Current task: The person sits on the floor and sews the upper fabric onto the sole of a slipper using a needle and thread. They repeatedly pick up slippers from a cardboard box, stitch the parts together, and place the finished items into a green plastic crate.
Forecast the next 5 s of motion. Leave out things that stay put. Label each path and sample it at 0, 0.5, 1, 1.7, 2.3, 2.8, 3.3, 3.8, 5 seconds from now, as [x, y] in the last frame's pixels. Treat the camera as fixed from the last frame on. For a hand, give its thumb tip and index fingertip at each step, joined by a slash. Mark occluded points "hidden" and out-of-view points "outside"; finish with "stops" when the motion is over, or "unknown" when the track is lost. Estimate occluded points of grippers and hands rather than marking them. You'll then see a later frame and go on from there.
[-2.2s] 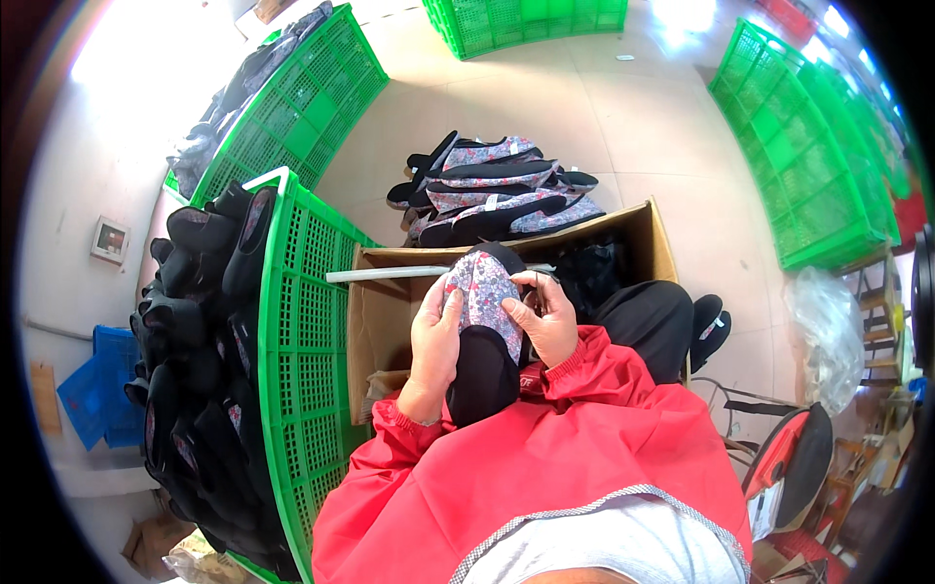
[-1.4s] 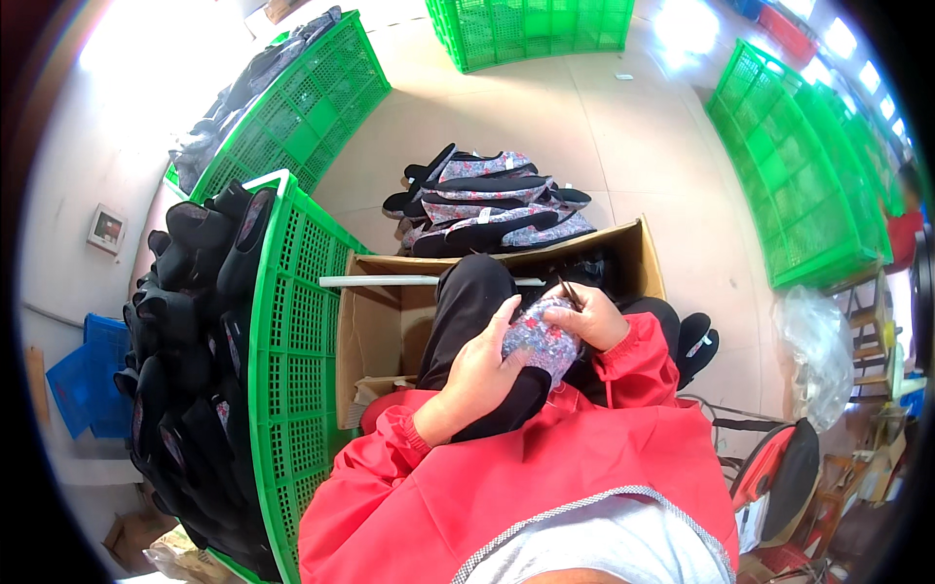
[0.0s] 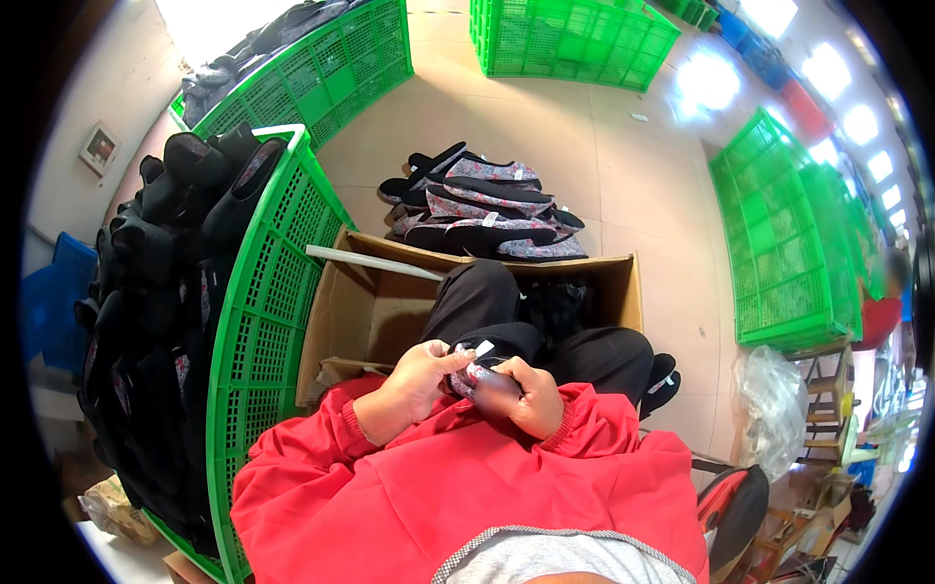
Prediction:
black slipper with floral lining: [486, 368] [487, 360] [477, 341] [487, 342] [479, 339] [473, 336] [481, 342] [467, 333] [467, 329]
small thread snips: hidden hidden [508, 299] [520, 305] [522, 325] [506, 325] [506, 324] [490, 325] [519, 331]
left hand: [471, 349]/[459, 355] [470, 331]/[455, 335] [461, 349]/[447, 334] [480, 360]/[458, 355] [448, 337]/[446, 334] [470, 346]/[466, 316] [471, 352]/[472, 331] [459, 317]/[459, 298] [439, 320]/[449, 306]
right hand: [484, 391]/[494, 377] [481, 348]/[499, 344] [477, 308]/[485, 310] [491, 310]/[497, 310] [504, 321]/[501, 326] [481, 327]/[481, 324] [498, 334]/[511, 322] [485, 336]/[489, 326] [489, 344]/[499, 341]

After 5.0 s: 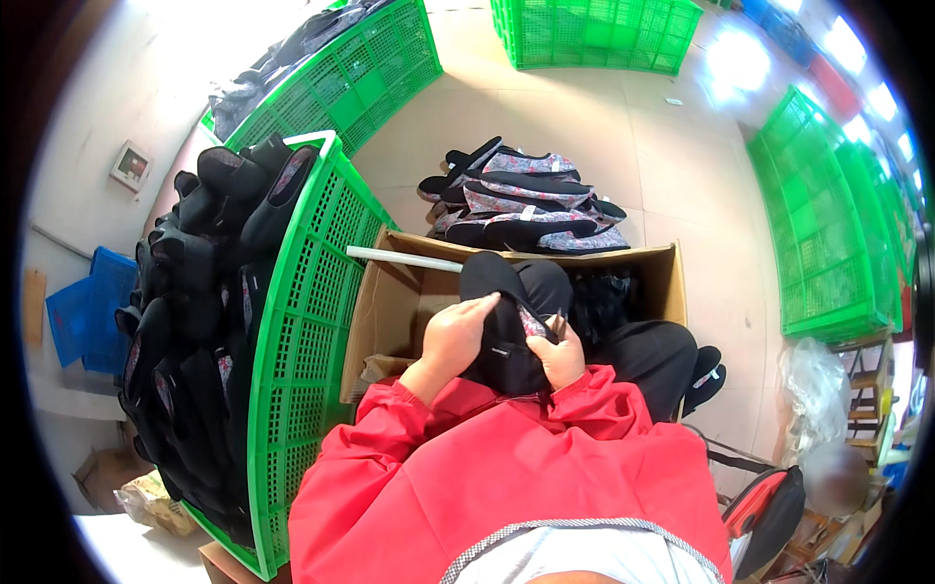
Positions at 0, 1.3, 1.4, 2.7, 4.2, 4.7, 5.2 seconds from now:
black slipper with floral lining: [505, 324] [482, 343] [489, 339] [94, 227] hidden hidden hidden
black slipper with floral lining: [520, 229] [520, 229] [520, 229] [520, 229] [520, 229] [542, 235] [523, 294]
small thread snips: [558, 326] [561, 335] [574, 330] [614, 334] [609, 343] [587, 350] [615, 341]
left hand: [478, 316]/[487, 301] [398, 285]/[413, 287] [393, 284]/[414, 290] [121, 246]/[102, 242] [456, 225]/[455, 194] [508, 241]/[506, 221] [465, 327]/[473, 314]
right hand: [528, 339]/[538, 336] [539, 344]/[539, 343] [548, 333]/[548, 333] [609, 325]/[607, 320] [590, 342]/[585, 337] [575, 349]/[572, 345] [602, 335]/[589, 331]

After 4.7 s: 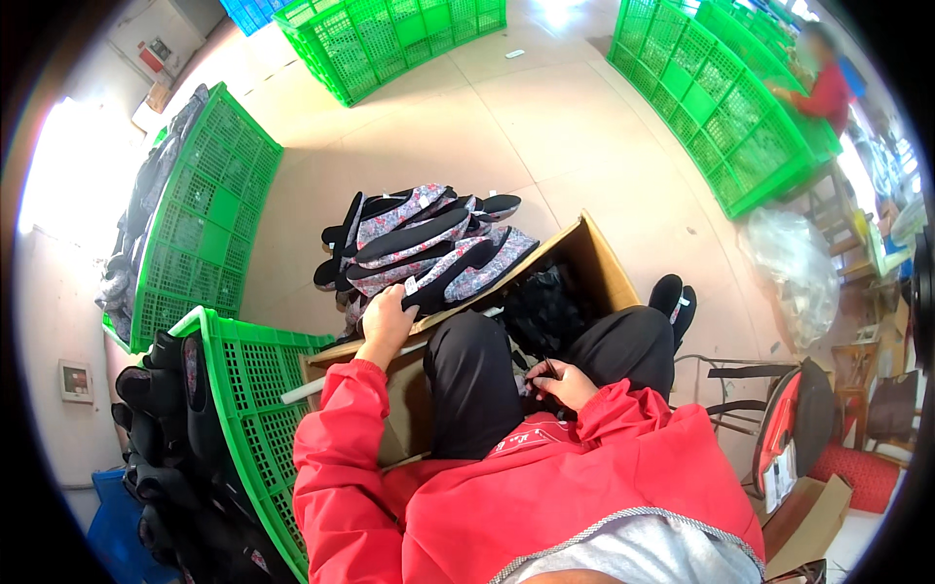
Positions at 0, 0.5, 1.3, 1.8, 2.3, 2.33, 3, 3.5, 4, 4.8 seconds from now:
black slipper with floral lining: [446, 277] [455, 365] [482, 435] [476, 445] [470, 451] [470, 452] [472, 453] [468, 448] [472, 445] [477, 448]
small thread snips: [546, 374] [569, 357] [547, 386] [555, 378] [527, 406] [527, 406] [538, 397] [618, 346] [539, 433] [521, 416]
left hand: [415, 311]/[402, 292] [419, 438]/[417, 429] [481, 483]/[482, 462] [499, 435]/[510, 412] [498, 438]/[500, 396] [498, 437]/[501, 396] [504, 432]/[505, 419] [501, 417]/[487, 420] [512, 398]/[497, 409] [518, 396]/[510, 404]
right hand: [535, 380]/[530, 377] [553, 360]/[539, 360] [529, 403]/[516, 387] [536, 391]/[525, 378] [507, 429]/[509, 406] [507, 431]/[509, 406] [521, 420]/[521, 413] [598, 345]/[585, 347] [541, 422]/[535, 425] [528, 410]/[530, 420]

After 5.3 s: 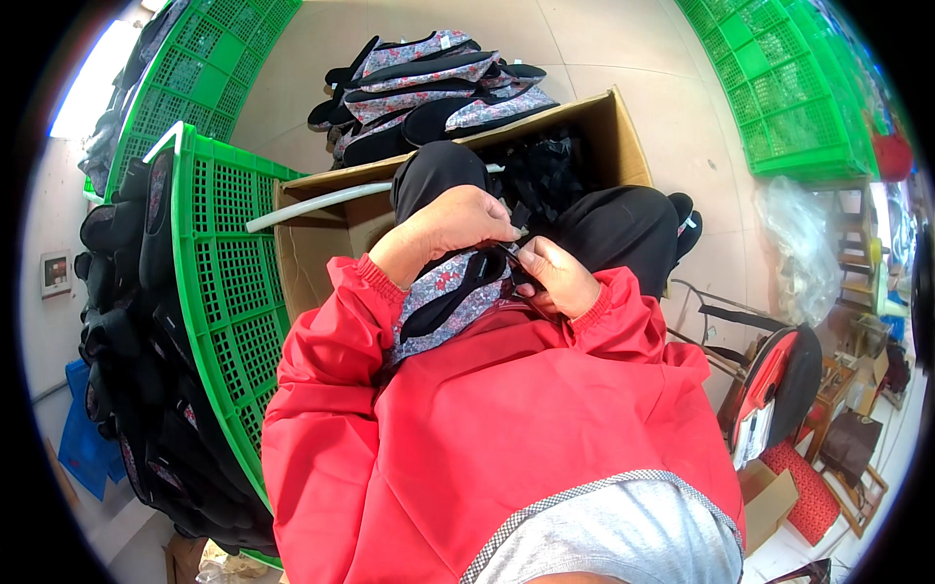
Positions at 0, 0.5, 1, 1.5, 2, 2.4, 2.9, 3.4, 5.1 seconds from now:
black slipper with floral lining: [453, 296] [456, 293] [453, 294] [465, 294] [463, 294] [467, 290] [458, 280] [457, 277] [470, 277]
small thread snips: [511, 257] [512, 253] [513, 264] [509, 282] [502, 271] [518, 273] [517, 263] [509, 259] [544, 241]
left hand: [514, 234]/[502, 241] [511, 218]/[506, 229] [473, 266]/[500, 247] [476, 263]/[488, 250] [480, 258]/[487, 248] [483, 259]/[487, 246] [488, 274]/[494, 265] [491, 285]/[500, 271] [492, 276]/[503, 266]
right hand: [522, 251]/[520, 266] [524, 248]/[516, 260] [530, 265]/[516, 275] [520, 284]/[509, 279] [512, 280]/[511, 270] [530, 260]/[520, 260] [530, 259]/[522, 267] [523, 260]/[520, 266] [541, 241]/[538, 235]

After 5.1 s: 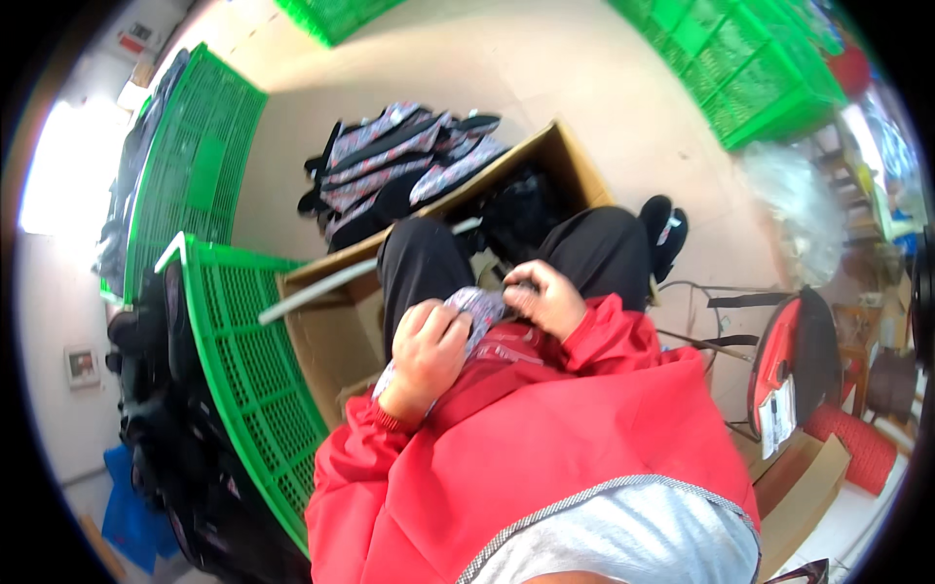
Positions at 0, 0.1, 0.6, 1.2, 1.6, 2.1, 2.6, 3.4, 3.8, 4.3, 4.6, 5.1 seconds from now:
black slipper with floral lining: [450, 333] [454, 333] [452, 342] [434, 327] [475, 306] [475, 309] [462, 328] [487, 355] [445, 348] [452, 342] stops
small thread snips: [514, 286] hidden hidden hidden hidden hidden hidden [478, 286] [492, 277] [491, 287] [489, 289] [516, 263]
left hand: [467, 329]/[473, 319] [464, 323]/[472, 315] [457, 316]/[448, 308] [422, 278]/[414, 270] [471, 271]/[467, 248] [451, 258]/[455, 222] [433, 291]/[433, 279] [474, 352]/[501, 310] [432, 286]/[427, 272] [442, 271]/[434, 276] [444, 275]/[435, 272] [452, 287]/[436, 261]
right hand: [511, 287]/[509, 282] [498, 309]/[486, 286] [482, 333]/[461, 294] [476, 282]/[478, 241] [487, 256]/[488, 208] [483, 257]/[475, 222] [480, 296]/[463, 276] [468, 308]/[457, 301] [472, 287]/[470, 286] [470, 313]/[479, 302] [480, 313]/[494, 307] [492, 278]/[491, 274]

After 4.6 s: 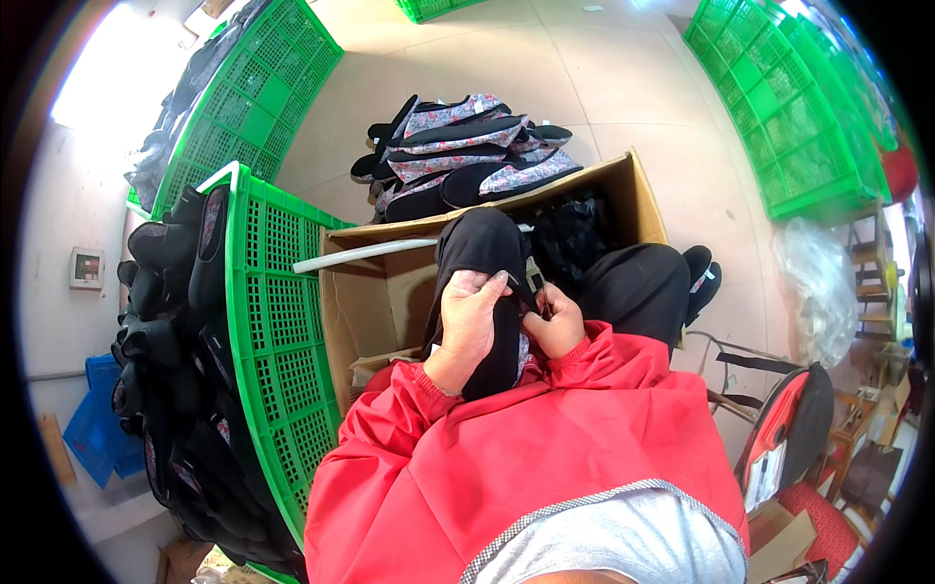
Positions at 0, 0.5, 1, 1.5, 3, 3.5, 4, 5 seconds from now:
black slipper with floral lining: [495, 336] [501, 337] [502, 332] [501, 331] [493, 330] [493, 317] stops
small thread snips: [538, 296] [569, 277] [541, 233] [580, 214] [564, 240] [541, 271] [528, 268] [558, 291]
left hand: [503, 272]/[494, 267] [509, 285]/[499, 257] [517, 287]/[506, 261] [514, 287]/[505, 261] [516, 269]/[515, 263] [512, 250]/[506, 245] [520, 244]/[516, 239] [506, 180]/[511, 174]
right hand: [524, 317]/[538, 314] [544, 287]/[543, 282] [517, 239]/[521, 233] [553, 217]/[556, 223] [537, 247]/[537, 250] [546, 276]/[544, 264] [533, 276]/[539, 274] [524, 302]/[544, 281]

